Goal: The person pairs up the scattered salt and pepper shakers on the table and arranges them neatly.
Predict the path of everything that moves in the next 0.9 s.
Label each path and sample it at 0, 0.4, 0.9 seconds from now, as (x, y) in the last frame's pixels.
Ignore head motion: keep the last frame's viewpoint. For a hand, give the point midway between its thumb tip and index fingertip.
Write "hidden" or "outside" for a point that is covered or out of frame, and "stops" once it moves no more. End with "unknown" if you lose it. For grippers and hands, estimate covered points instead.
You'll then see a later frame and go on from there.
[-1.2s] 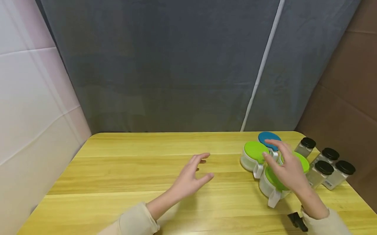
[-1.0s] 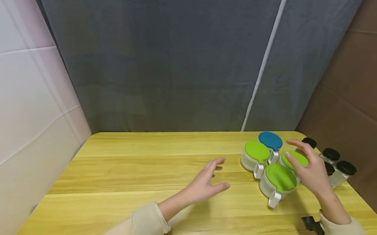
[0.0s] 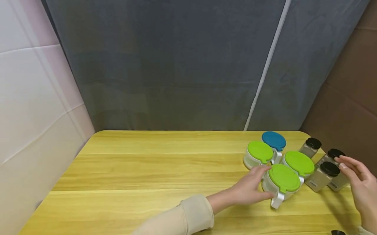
right hand: (330, 161) (326, 165) (318, 169)

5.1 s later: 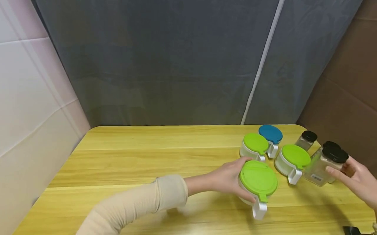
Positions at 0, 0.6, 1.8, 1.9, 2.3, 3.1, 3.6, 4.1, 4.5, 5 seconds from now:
white seasoning pot with green lid: (257, 183) (223, 173) (176, 163) (175, 162) (171, 160) (163, 155) (161, 156) (160, 155) (160, 153) (159, 150)
clear shaker with black cap: (326, 164) (314, 163) (249, 166) (245, 166) (228, 166) (206, 159) (196, 154) (191, 151) (186, 150) (181, 148)
left hand: (246, 178) (214, 170) (168, 160) (167, 160) (163, 157) (154, 152) (153, 153) (152, 151) (151, 149) (150, 146)
right hand: (315, 159) (303, 157) (241, 161) (236, 162) (219, 162) (196, 155) (187, 151) (181, 148) (176, 146) (172, 145)

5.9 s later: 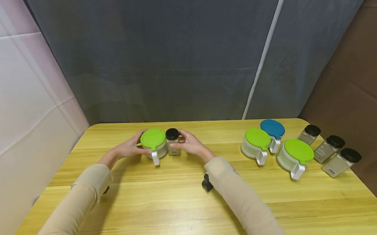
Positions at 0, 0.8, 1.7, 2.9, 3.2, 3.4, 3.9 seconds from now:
left hand: (144, 140) (142, 139) (141, 125) (213, 144) (222, 148) (228, 148) (235, 146)
right hand: (163, 138) (162, 137) (178, 133) (261, 147) (291, 150) (316, 148) (344, 147)

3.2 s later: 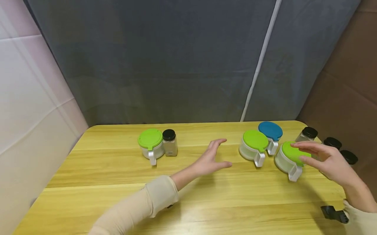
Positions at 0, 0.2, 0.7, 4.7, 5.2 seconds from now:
white seasoning pot with green lid: (254, 145) (254, 145) (254, 145) (249, 150) (239, 150)
left hand: (220, 150) (226, 150) (233, 148) (238, 146) (229, 146)
right hand: (288, 151) (313, 150) (341, 149) (338, 161) (342, 156)

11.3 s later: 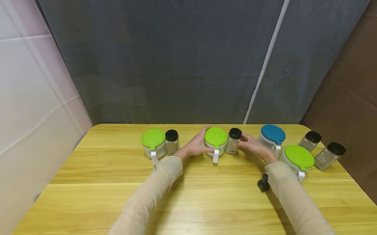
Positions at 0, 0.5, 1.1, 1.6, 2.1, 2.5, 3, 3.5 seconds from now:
left hand: (205, 138) (205, 139) (205, 138) (210, 133) (234, 140) (253, 152) (264, 159) (268, 160)
right hand: (225, 138) (226, 140) (227, 137) (232, 127) (251, 123) (277, 125) (311, 129) (328, 136)

